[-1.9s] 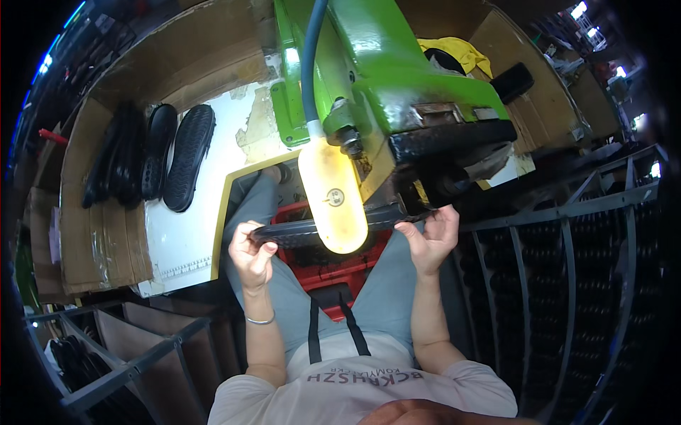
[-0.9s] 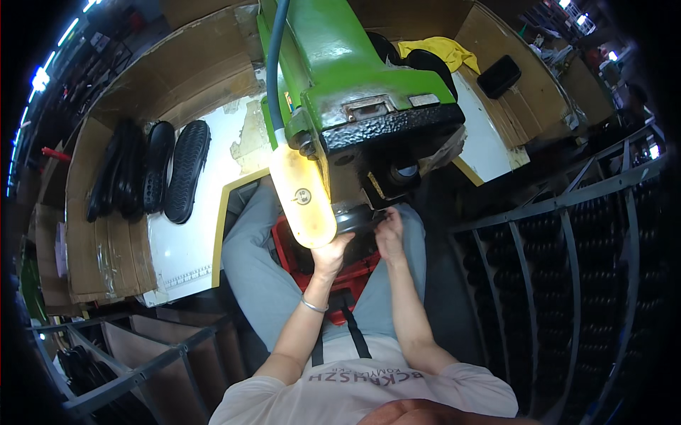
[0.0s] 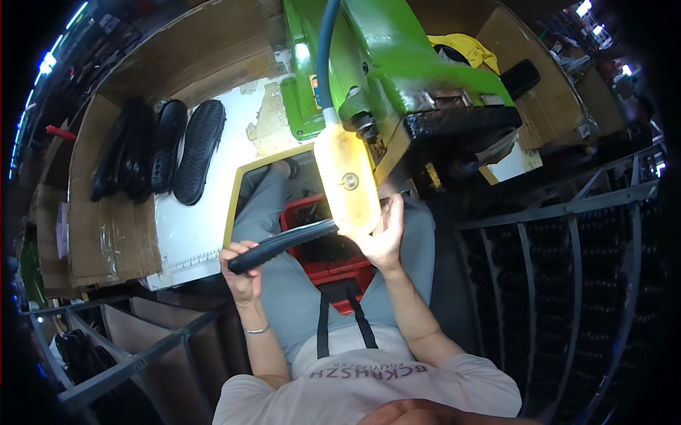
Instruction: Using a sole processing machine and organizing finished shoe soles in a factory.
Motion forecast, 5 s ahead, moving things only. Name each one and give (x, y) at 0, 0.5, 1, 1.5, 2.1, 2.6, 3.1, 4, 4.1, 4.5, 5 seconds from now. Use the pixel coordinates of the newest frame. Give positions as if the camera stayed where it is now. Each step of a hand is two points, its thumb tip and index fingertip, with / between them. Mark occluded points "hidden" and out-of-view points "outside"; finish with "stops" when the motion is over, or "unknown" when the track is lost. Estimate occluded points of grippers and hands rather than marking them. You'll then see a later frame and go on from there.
black shoe sole: (309, 233) (381, 220) (342, 212) (312, 240) (419, 248) (506, 142) (499, 131) (486, 111) stops
black shoe sole: (199, 152) (199, 152) (199, 152) (199, 152) (199, 152) (199, 152) (198, 138) (363, 262) (374, 260) (370, 247) (394, 205)
left hand: (258, 272)/(241, 261) (333, 259)/(314, 232) (303, 242)/(283, 222) (255, 281)/(253, 283) (346, 247)/(337, 203) (340, 242)/(331, 249) (215, 177)/(197, 161) (301, 268)/(331, 264) (306, 260)/(343, 259) (295, 237)/(320, 225) (357, 235)/(341, 213)
right hand: (338, 233)/(377, 181) (424, 210)/(462, 179) (394, 201)/(434, 162) (347, 251)/(374, 199) (417, 266)/(424, 237) (507, 146)/(509, 132) (493, 141)/(491, 125) (381, 256)/(390, 214) (404, 268)/(402, 224) (407, 241)/(419, 220) (432, 200)/(463, 156)

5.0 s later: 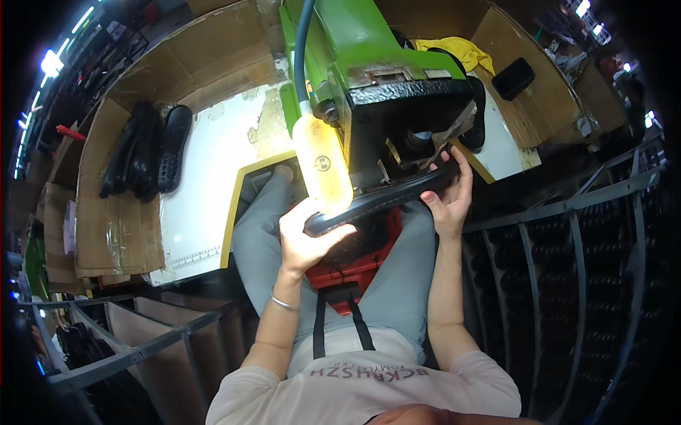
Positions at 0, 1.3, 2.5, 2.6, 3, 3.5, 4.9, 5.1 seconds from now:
black shoe sole: (383, 198) (367, 201) (384, 197) (382, 199) (338, 209) (370, 201) (386, 208) (389, 195)
left hand: (350, 229)/(334, 208) (357, 217)/(347, 201) (360, 213)/(341, 193) (345, 212)/(330, 194) (277, 230)/(264, 226) (350, 216)/(335, 196) (370, 220)/(351, 195) (359, 213)/(353, 202)
right hand: (423, 195)/(454, 153) (365, 212)/(383, 188) (423, 202)/(446, 191) (425, 199)/(451, 185) (383, 209)/(410, 179) (361, 211)/(380, 184) (382, 214)/(374, 203) (411, 209)/(420, 198)

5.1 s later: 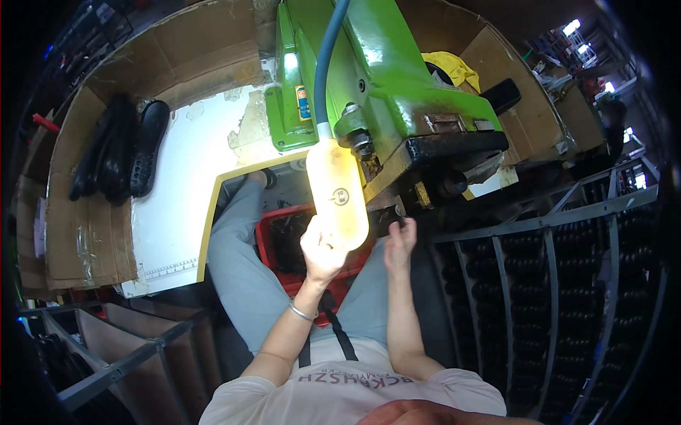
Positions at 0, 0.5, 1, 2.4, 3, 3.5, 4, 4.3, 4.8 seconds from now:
black shoe sole: (375, 212) (358, 223) (443, 219) (480, 140) stops
black shoe sole: (149, 148) (149, 148) (149, 148) (334, 260) (348, 221) (322, 225) (340, 219) (354, 223) (362, 215)
left hand: (344, 230)/(337, 218) (292, 257)/(270, 237) (353, 283)/(353, 263) (301, 294)/(286, 279) (301, 250)/(283, 233) (276, 244)/(268, 230) (329, 232)/(316, 219) (346, 231)/(332, 217) (302, 234)/(280, 213)
right hand: (391, 224)/(400, 213) (389, 215)/(423, 190) (416, 252)/(426, 219) (385, 237)/(394, 198) (388, 206)/(415, 177) (336, 225)/(371, 195) (336, 229)/(346, 204) (371, 225)/(378, 209) (403, 216)/(434, 188)

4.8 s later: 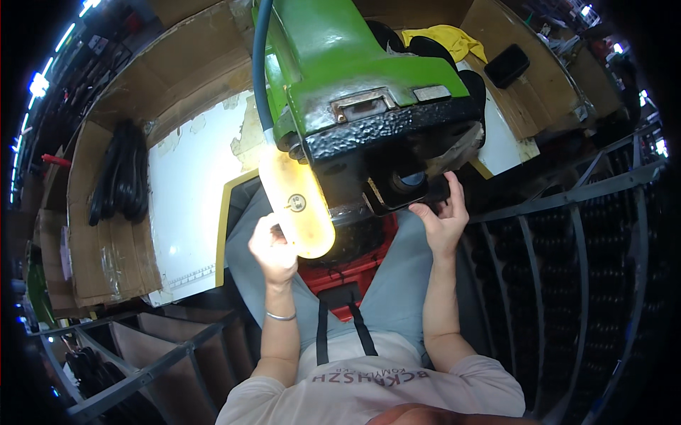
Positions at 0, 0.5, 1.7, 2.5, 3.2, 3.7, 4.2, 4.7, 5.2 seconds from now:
black shoe sole: (362, 208) (328, 227) (318, 232) (364, 216) (340, 260) (527, 158) (515, 135) (515, 135) hidden
black shoe sole: (133, 173) (133, 173) (133, 173) (133, 173) (133, 173) (140, 168) (252, 255) (458, 208) (534, 134)
left hand: (305, 233)/(282, 215) (262, 251)/(248, 244) (301, 261)/(283, 229) (328, 237)/(308, 212) (319, 287)/(309, 260) (119, 194)/(111, 181) (246, 271)/(231, 259) (330, 271)/(332, 259) (134, 193)/(119, 192)
right hand: (412, 203)/(442, 170) (343, 227)/(366, 195) (395, 207)/(417, 185) (432, 197)/(459, 177) (384, 274)/(388, 234) (521, 173)/(528, 160) (467, 192)/(475, 179) (446, 228)/(453, 203) (519, 137)/(519, 126)

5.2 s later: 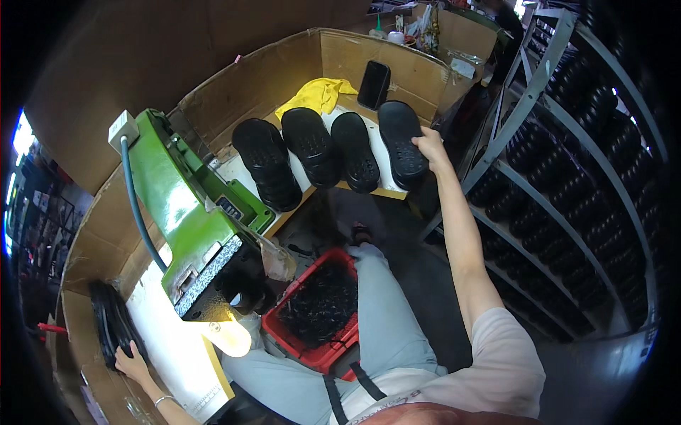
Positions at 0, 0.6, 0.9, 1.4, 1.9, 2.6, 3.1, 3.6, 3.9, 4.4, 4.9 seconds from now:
black shoe sole: (402, 143) (394, 155) stops
black shoe sole: (123, 327) (157, 341) (158, 378) (269, 337) (262, 319) (240, 336) (294, 295) (303, 292) (308, 294) (300, 294) (248, 326)
left hand: (130, 343)/(117, 345) (185, 370)/(184, 373) (186, 408)/(186, 409) (274, 358)/(264, 348) (277, 331)/(254, 330) (278, 339)/(260, 331) (309, 301)/(295, 295) (315, 297)/(302, 293) (318, 292)/(308, 292) (297, 308)/(282, 300) (253, 344)/(236, 344)
right hand: (413, 142)/(409, 132) (438, 159)/(445, 149) (377, 235)/(379, 223) (343, 279)/(354, 228) (326, 259)/(338, 212) (292, 299)/(292, 276) (318, 296)/(317, 276) (326, 295)/(324, 279) (344, 282)/(348, 268) (354, 271)/(370, 247) (328, 287)/(335, 253)

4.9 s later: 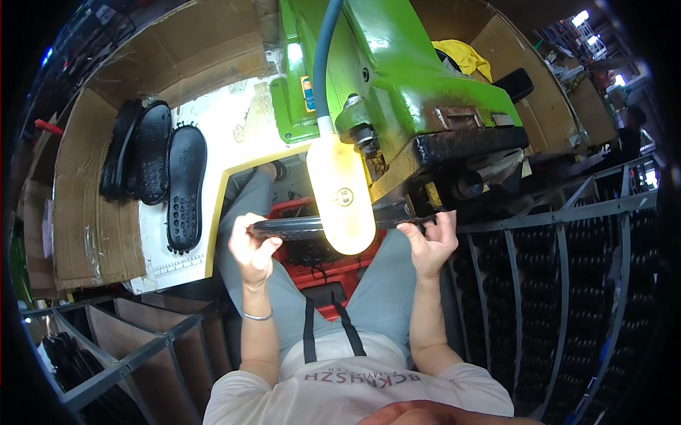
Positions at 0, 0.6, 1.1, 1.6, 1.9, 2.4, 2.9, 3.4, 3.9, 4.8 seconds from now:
black shoe sole: (346, 221) (380, 232) (386, 222) (405, 239) (349, 242) (533, 174) (487, 125) (511, 122) stops
black shoe sole: (186, 188) (186, 188) (186, 188) (186, 188) (186, 188) (189, 183) (195, 200) (364, 224) (321, 222) (365, 205)
left hand: (281, 236)/(259, 226) (339, 229)/(326, 209) (362, 227)/(341, 207) (300, 242)/(275, 219) (262, 264)/(244, 250) (241, 216)/(223, 202) (209, 251)/(197, 241) (335, 257)/(322, 240) (272, 250)/(260, 233) (349, 222)/(336, 207)
right hand: (395, 224)/(425, 198) (359, 225)/(380, 199) (392, 216)/(400, 207) (398, 212)/(435, 188) (350, 223)/(401, 181) (485, 184)/(498, 157) (482, 149)/(492, 135) (416, 206)/(435, 172) (372, 210)/(403, 178) (358, 215)/(372, 193)

